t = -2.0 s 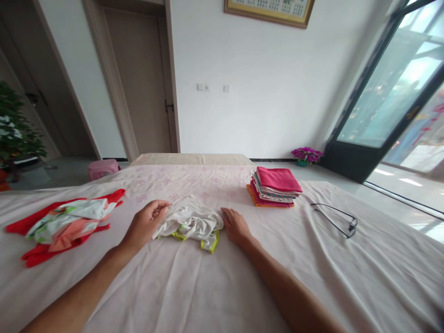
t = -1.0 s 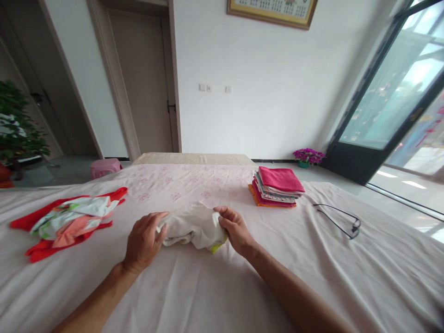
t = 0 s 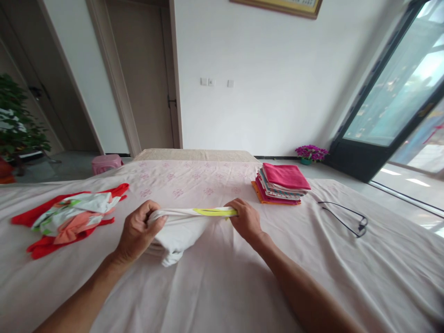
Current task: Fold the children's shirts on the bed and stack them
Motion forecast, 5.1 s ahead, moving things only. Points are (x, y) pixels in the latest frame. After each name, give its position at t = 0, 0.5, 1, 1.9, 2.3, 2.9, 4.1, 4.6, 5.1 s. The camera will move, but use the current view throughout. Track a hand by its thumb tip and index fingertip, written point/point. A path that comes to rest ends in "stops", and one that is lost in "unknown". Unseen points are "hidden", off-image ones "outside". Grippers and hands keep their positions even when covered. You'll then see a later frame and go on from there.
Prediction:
white printed shirt with lime trim: (184, 228) (174, 228) (186, 217) (194, 200) (195, 200) (191, 210) (183, 229) stops
left hand: (165, 217)/(158, 220) (146, 210)/(148, 208) unknown
right hand: (232, 214)/(223, 211) (245, 192)/(242, 199) (248, 175)/(246, 177) (248, 210)/(235, 201) (248, 209)/(239, 208) (253, 219)/(243, 223) (250, 241)/(249, 246) (202, 196)/(200, 193) (212, 194)/(216, 187)

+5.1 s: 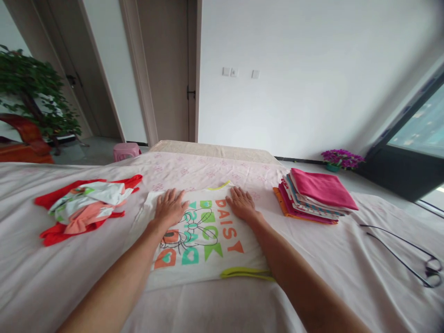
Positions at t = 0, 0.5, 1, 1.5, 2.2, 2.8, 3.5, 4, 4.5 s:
left hand: (187, 201)/(183, 192) (154, 194)/(152, 188) (190, 211)/(179, 199) (152, 209)/(140, 203) (147, 243)/(138, 224) (182, 205)/(181, 200) (156, 200)/(151, 191) (173, 245)/(172, 222) (154, 253)/(151, 232)

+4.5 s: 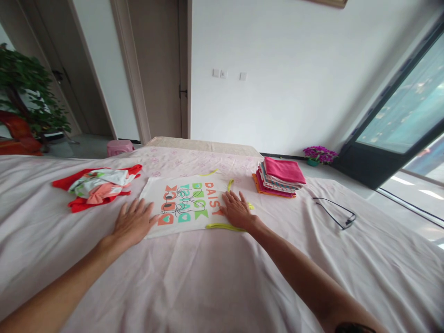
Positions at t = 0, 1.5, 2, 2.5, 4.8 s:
left hand: (158, 215)/(155, 203) (142, 222)/(147, 214) (142, 222)/(146, 215) (142, 222)/(147, 214) (155, 165)/(153, 165)
right hand: (219, 207)/(221, 196) (247, 222)/(241, 224) (250, 225)/(242, 228) (246, 222)/(238, 224) (226, 161)/(225, 164)

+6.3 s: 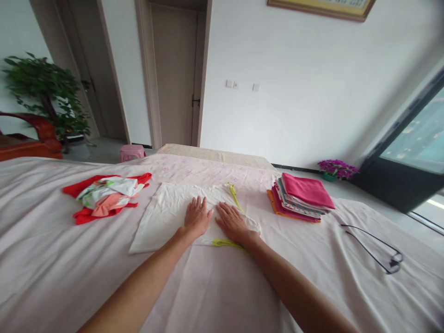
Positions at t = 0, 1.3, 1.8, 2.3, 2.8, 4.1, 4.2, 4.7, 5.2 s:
left hand: (211, 210)/(205, 198) (173, 185)/(169, 180) (190, 219)/(185, 205) (156, 231)/(153, 214) (155, 230)/(153, 216) (153, 230)/(153, 217) (153, 231)/(153, 216) (154, 234)/(154, 226) (131, 254)/(139, 252)
right hand: (217, 217)/(217, 206) (222, 221)/(220, 207) (221, 221)/(220, 208) (248, 227)/(246, 213) (272, 237)/(271, 236) (243, 217)/(238, 213) (248, 219)/(240, 211) (256, 236)/(246, 232) (238, 239)/(231, 236)

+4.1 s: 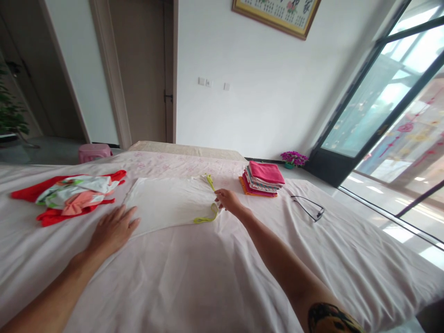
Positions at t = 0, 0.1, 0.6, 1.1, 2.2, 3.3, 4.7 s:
white printed shirt with lime trim: (173, 202) (173, 203) (171, 202) (169, 204) (174, 194) (176, 193) (179, 190)
left hand: (136, 221)/(133, 209) (136, 221)/(134, 209) (138, 221)/(137, 216) (116, 242)/(123, 240) (134, 192)/(133, 194) (136, 196)/(134, 191) (150, 205)/(149, 195)
right hand: (219, 198)/(215, 195) (223, 199)/(217, 194) (229, 210)/(222, 208) (215, 214)/(210, 213) (209, 187)/(211, 190) (211, 190)/(213, 193) (201, 201)/(199, 189)

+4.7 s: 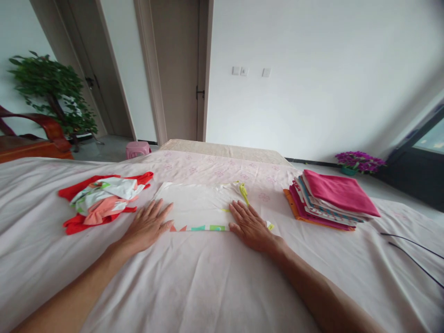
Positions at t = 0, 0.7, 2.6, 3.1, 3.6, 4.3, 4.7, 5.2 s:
left hand: (170, 222)/(171, 206) (180, 213)/(180, 199) (169, 185)/(169, 180) (165, 188)/(165, 185) (155, 199)/(158, 196) (152, 204)/(158, 206) (180, 200)/(180, 206) (200, 214)/(200, 200)
right hand: (231, 225)/(230, 207) (256, 196)/(254, 194) (239, 186)/(237, 183) (243, 191)/(239, 191) (249, 200)/(243, 199) (250, 205)/(243, 204) (250, 200)/(242, 199) (223, 212)/(224, 198)

